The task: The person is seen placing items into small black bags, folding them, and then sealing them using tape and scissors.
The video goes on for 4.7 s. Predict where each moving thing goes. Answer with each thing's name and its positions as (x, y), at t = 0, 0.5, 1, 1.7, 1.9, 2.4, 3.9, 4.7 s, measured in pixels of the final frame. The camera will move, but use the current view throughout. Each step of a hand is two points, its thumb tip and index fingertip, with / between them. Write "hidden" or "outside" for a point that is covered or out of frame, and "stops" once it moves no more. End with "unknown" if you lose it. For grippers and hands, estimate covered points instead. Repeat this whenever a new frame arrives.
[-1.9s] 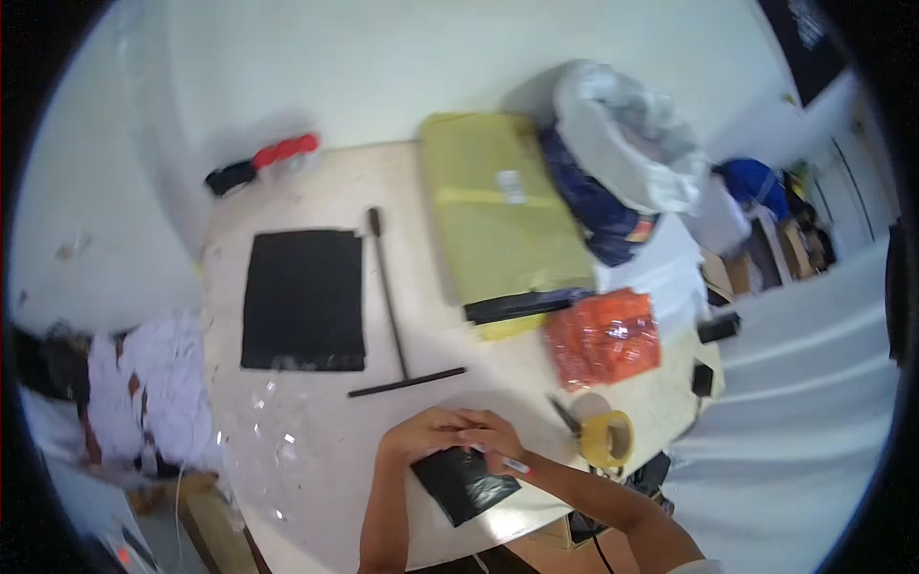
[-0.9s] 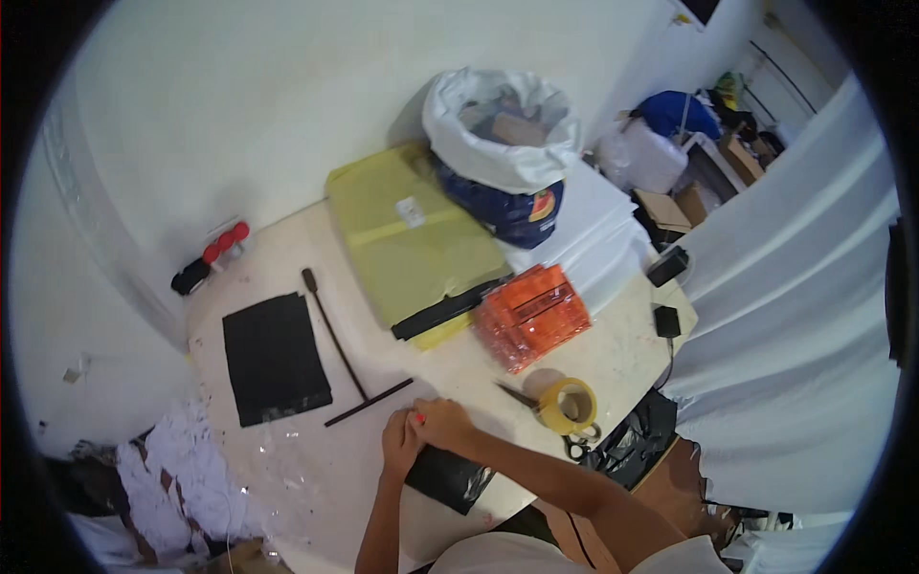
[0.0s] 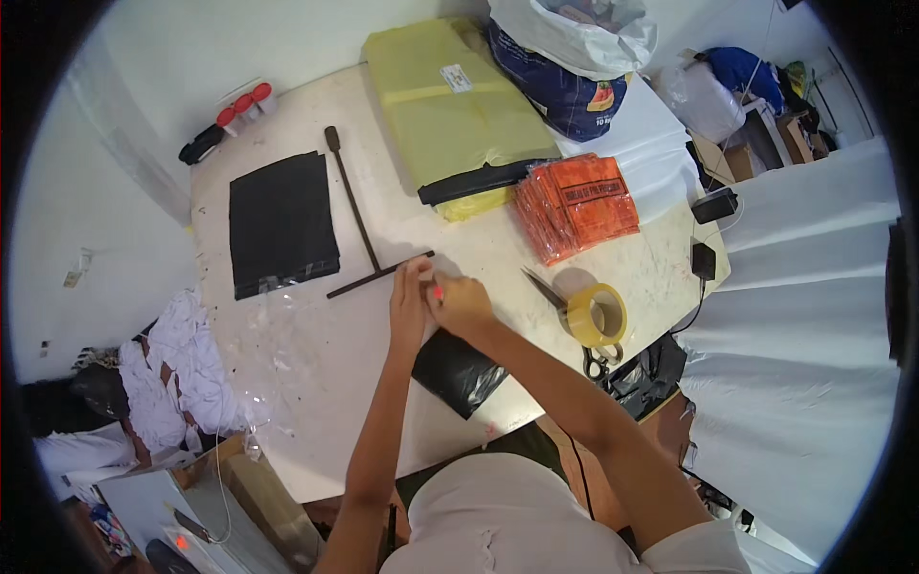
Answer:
small sealed black parcel: (461, 370) (461, 370) (491, 399) (817, 504) (804, 537) hidden hidden hidden
white marker with red cap: (437, 290) (364, 328) (330, 314) stops
black plastic mailer bag: (283, 224) (283, 224) (283, 224) (283, 224) (283, 224) (283, 224) (283, 224) (272, 189)
left hand: (423, 278)/(427, 272) (420, 377)/(395, 355) (442, 353)/(448, 341) (633, 390)/(636, 381) (594, 378)/(606, 367) (583, 364)/(595, 358) (348, 232)/(317, 216) (332, 223)/(325, 214)
right hand: (428, 284)/(435, 282) (375, 323)/(363, 303) (505, 358)/(513, 323) (774, 516)/(789, 493) (769, 548)/(787, 530) (602, 438)/(600, 442) (496, 361)/(494, 335) (506, 365)/(504, 340)

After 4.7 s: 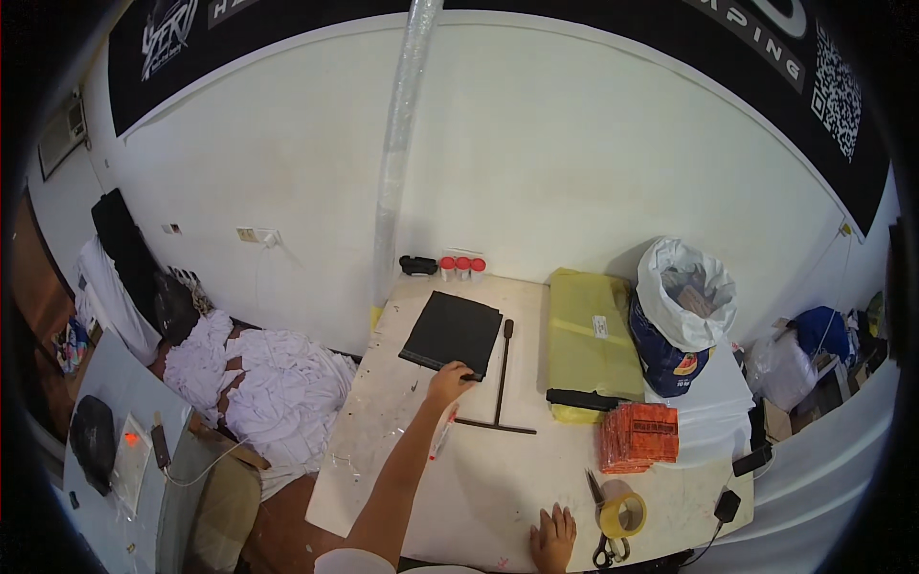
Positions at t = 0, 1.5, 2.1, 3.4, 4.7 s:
black plastic mailer bag: (452, 334) (464, 423) (496, 496) (503, 519) (504, 508)
left hand: (472, 381)/(470, 373) (499, 447)/(495, 440) (443, 530)/(456, 530) (472, 492)/(475, 483) (459, 487)/(456, 473)
right hand: (536, 530)/(545, 512) (552, 521)/(560, 508) (507, 523)/(510, 501) (483, 494)/(488, 483) (403, 485)/(387, 464)

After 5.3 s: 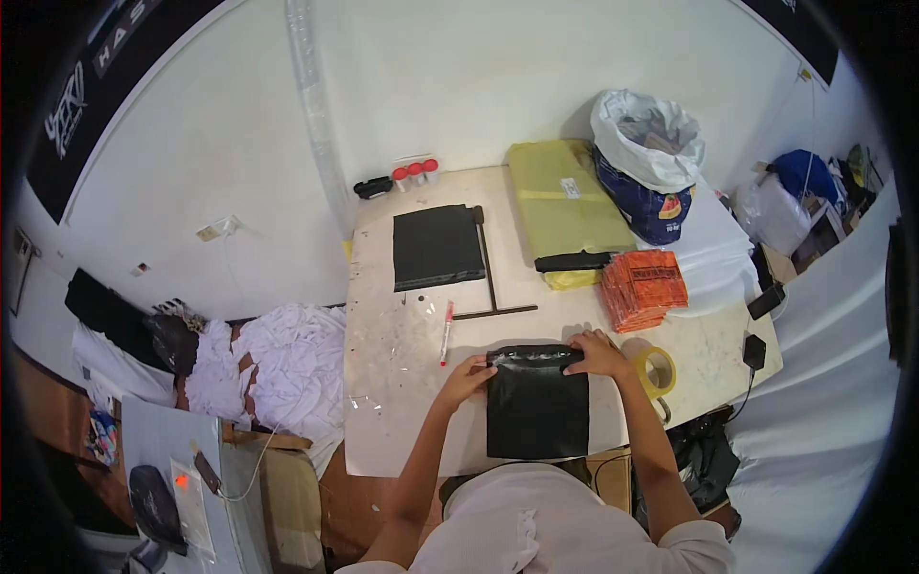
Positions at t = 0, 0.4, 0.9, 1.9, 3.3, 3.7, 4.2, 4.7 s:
left hand: (494, 370)/(492, 362) (495, 367)/(495, 359) (517, 361)/(511, 356) (491, 352)/(484, 357) (487, 340)/(488, 342) (485, 355)/(487, 351) (486, 371)/(488, 365) (483, 378)/(488, 372)
right hand: (568, 375)/(569, 344) (578, 375)/(578, 357) (584, 376)/(583, 358) (573, 357)/(571, 342) (587, 345)/(584, 343) (588, 355)/(587, 352) (588, 369)/(585, 364) (587, 375)/(586, 370)

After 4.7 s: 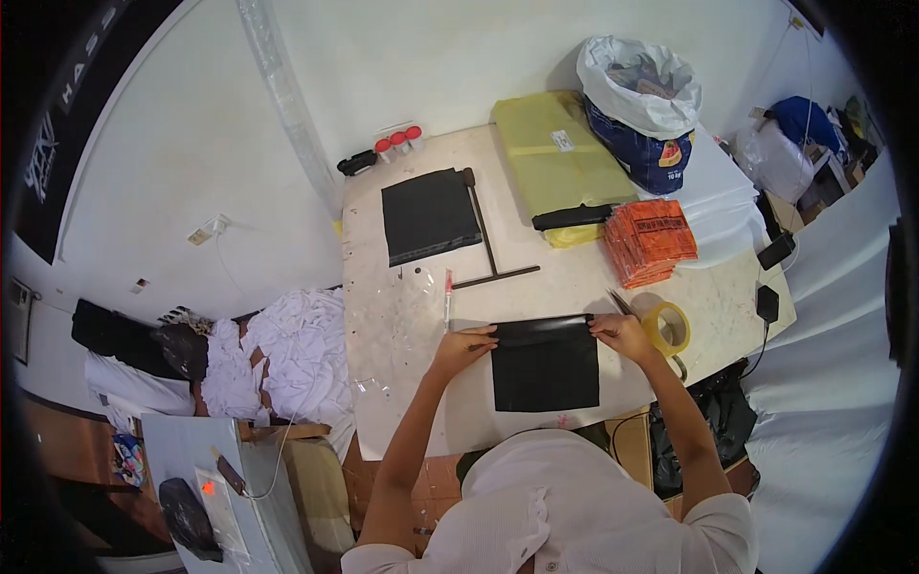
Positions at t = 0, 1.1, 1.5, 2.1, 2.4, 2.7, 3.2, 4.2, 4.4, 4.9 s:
black plastic mailer bag: (544, 364) (538, 359) (531, 348) (521, 339) (523, 336) (524, 338) (531, 331) (514, 307) (511, 305) (524, 290)
orange plastic-wrapped packet: (661, 232) (661, 232) (653, 232) (681, 248) (685, 251) (673, 294) (599, 327) hidden hidden hidden
left hand: (489, 346)/(494, 340) (523, 354)/(515, 327) (554, 392)/(555, 362) (542, 375)/(545, 363) (546, 365)/(540, 356) (549, 366)/(538, 365) (527, 328)/(528, 326) (407, 319)/(422, 279) (406, 309)/(419, 269) (427, 309)/(456, 283)
right hand: (596, 335)/(595, 330) (600, 313)/(611, 292) (687, 240)/(692, 250) (719, 257)/(723, 251) (708, 257)/(709, 245) (703, 268)/(686, 253) (633, 312)/(621, 300) (544, 285)/(506, 270) (534, 288)/(503, 272) (529, 301)/(509, 278)

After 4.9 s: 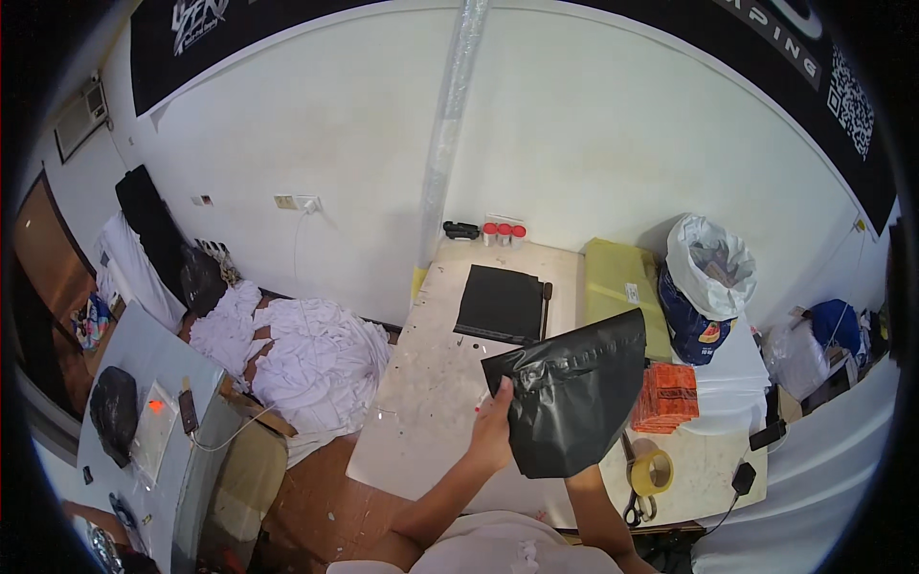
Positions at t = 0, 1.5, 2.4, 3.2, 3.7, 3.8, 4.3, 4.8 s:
black plastic mailer bag: (569, 395) (539, 376) (563, 414) (534, 456) stops
left hand: (500, 376)/(524, 368) (494, 407)/(512, 391) (491, 405)/(521, 402) (505, 415)/(502, 418) (510, 415)/(506, 416) (511, 413)/(507, 413) (499, 424)/(504, 422) (490, 434)/(503, 429)
right hand: (565, 405)/(555, 383) (569, 360)/(563, 363) (612, 424)/(596, 418) (580, 433)/(578, 433) (581, 435)/(581, 434) (581, 437)/(582, 436) (582, 448)/(579, 444) (582, 460)/(580, 454)

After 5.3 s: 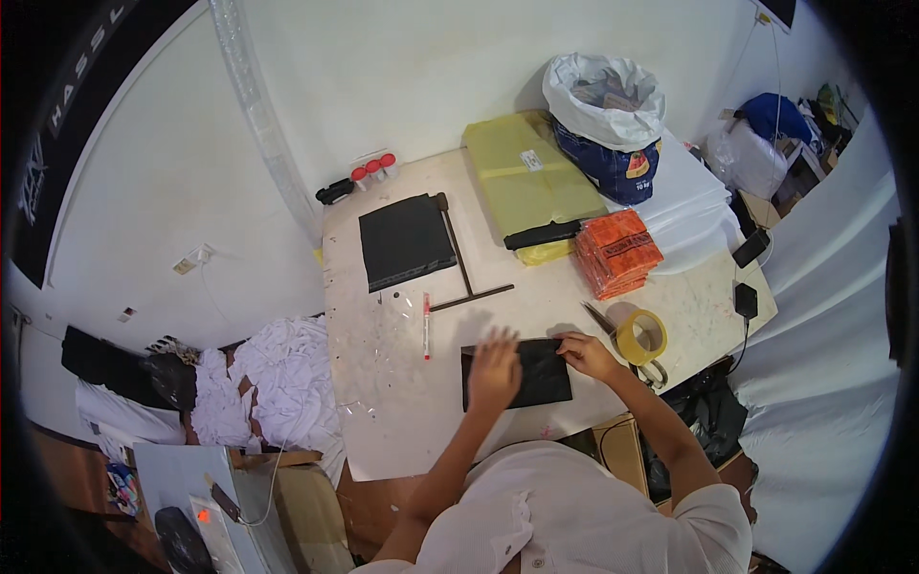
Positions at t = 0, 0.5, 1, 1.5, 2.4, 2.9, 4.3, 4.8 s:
black plastic mailer bag: (520, 375) (516, 377) (517, 379) (517, 377) (503, 372) (505, 362) (472, 371) (472, 371)
metal T-handle wrench: (458, 255) (458, 255) (458, 255) (458, 255) (468, 260) (490, 279) (484, 291) (484, 291)
roll of yellowish packing tape: (640, 336) (640, 336) (640, 336) (640, 336) (640, 336) (640, 336) (569, 342) (549, 354)
left hand: (516, 360)/(513, 337) (546, 378)/(540, 349) (532, 378)/(514, 347) (531, 378)/(511, 347) (537, 372)/(526, 348) (534, 366)/(526, 342) (571, 372)/(565, 332) (546, 382)/(558, 365)
right hand: (565, 355)/(562, 352) (562, 345)/(559, 328) (550, 396)/(550, 348) unknown

